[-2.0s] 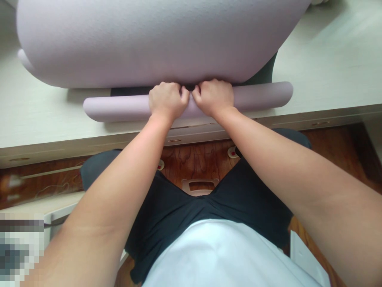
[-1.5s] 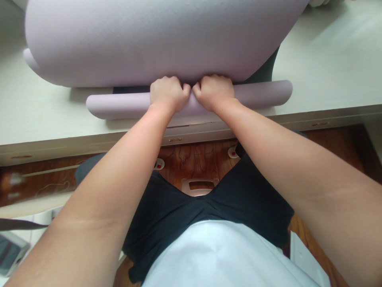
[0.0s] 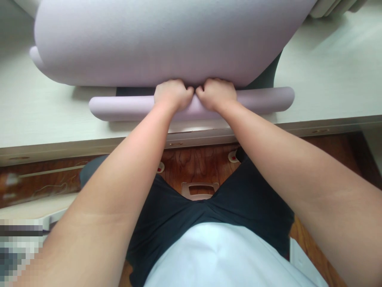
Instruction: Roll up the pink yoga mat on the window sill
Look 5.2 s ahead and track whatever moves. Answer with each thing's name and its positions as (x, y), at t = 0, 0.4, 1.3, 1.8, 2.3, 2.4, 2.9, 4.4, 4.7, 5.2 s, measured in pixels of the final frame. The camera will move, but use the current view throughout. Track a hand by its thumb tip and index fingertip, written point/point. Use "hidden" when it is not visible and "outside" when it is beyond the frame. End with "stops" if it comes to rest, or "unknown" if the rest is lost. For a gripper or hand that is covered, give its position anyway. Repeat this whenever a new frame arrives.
pink yoga mat: (186, 67) (187, 72) (174, 64) (189, 60) (193, 65) (193, 60) (192, 61) (194, 67) stops
left hand: (192, 88)/(185, 91) (189, 91)/(183, 99) (180, 78)/(180, 85) (187, 34)/outside (196, 18)/(192, 6) (191, 36)/(187, 28) (189, 52)/(185, 57) (193, 95)/(192, 105) (190, 99)/(191, 106) (190, 99)/(190, 106)
right hand: (197, 85)/(203, 91) (199, 91)/(204, 98) (189, 93)/(193, 100) (184, 92)/(187, 97) (186, 91)/(187, 97) (187, 90)/(189, 97) (189, 91)/(192, 99) (195, 81)/(194, 90) (191, 83)/(190, 93) (190, 81)/(189, 92)

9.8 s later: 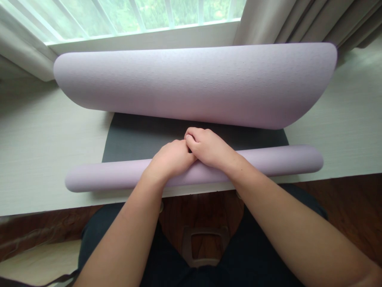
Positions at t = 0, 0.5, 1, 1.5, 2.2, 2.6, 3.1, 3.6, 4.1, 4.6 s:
pink yoga mat: (196, 120) (196, 121) (196, 121) (195, 121) (190, 120) (178, 118) (177, 112) (176, 115) (172, 114) (176, 126)
left hand: (196, 150)/(193, 153) (196, 150)/(193, 153) (196, 150)/(193, 153) (196, 150)/(194, 153) (195, 150)/(193, 153) (185, 145)/(184, 147) (179, 136)/(180, 141) (186, 136)/(177, 142) (187, 129)/(174, 138) unknown
right hand: (188, 137)/(187, 146) (188, 137)/(186, 146) (188, 137)/(185, 145) (188, 137)/(185, 144) (188, 137)/(186, 145) (181, 130)/(181, 138) unknown

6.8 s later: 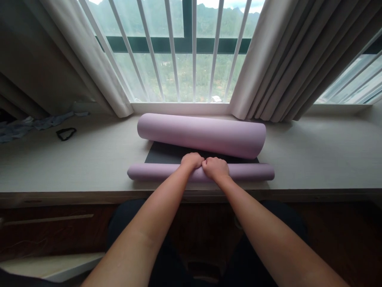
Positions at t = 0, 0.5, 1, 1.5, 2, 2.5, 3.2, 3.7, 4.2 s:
left hand: (203, 160)/(199, 162) (201, 159)/(198, 161) (200, 163)/(197, 169) (198, 167)/(196, 169) (201, 164)/(197, 167) (197, 183)/(199, 163) (198, 181)/(196, 167) stops
right hand: (206, 162)/(208, 166) (206, 163)/(208, 167) (206, 162)/(207, 166) (206, 162)/(207, 167) (206, 160)/(207, 165) (207, 162)/(209, 165) (206, 158)/(208, 163) (203, 159)/(207, 165) (210, 181)/(201, 161)

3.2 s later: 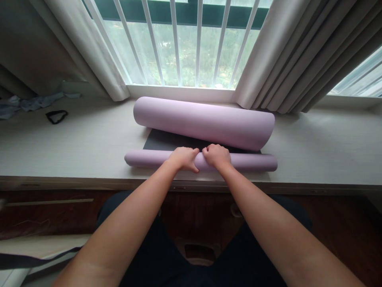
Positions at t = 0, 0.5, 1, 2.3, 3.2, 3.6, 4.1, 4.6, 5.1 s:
right hand: (206, 148)/(208, 153) (203, 149)/(207, 155) (208, 172)/(201, 151) stops

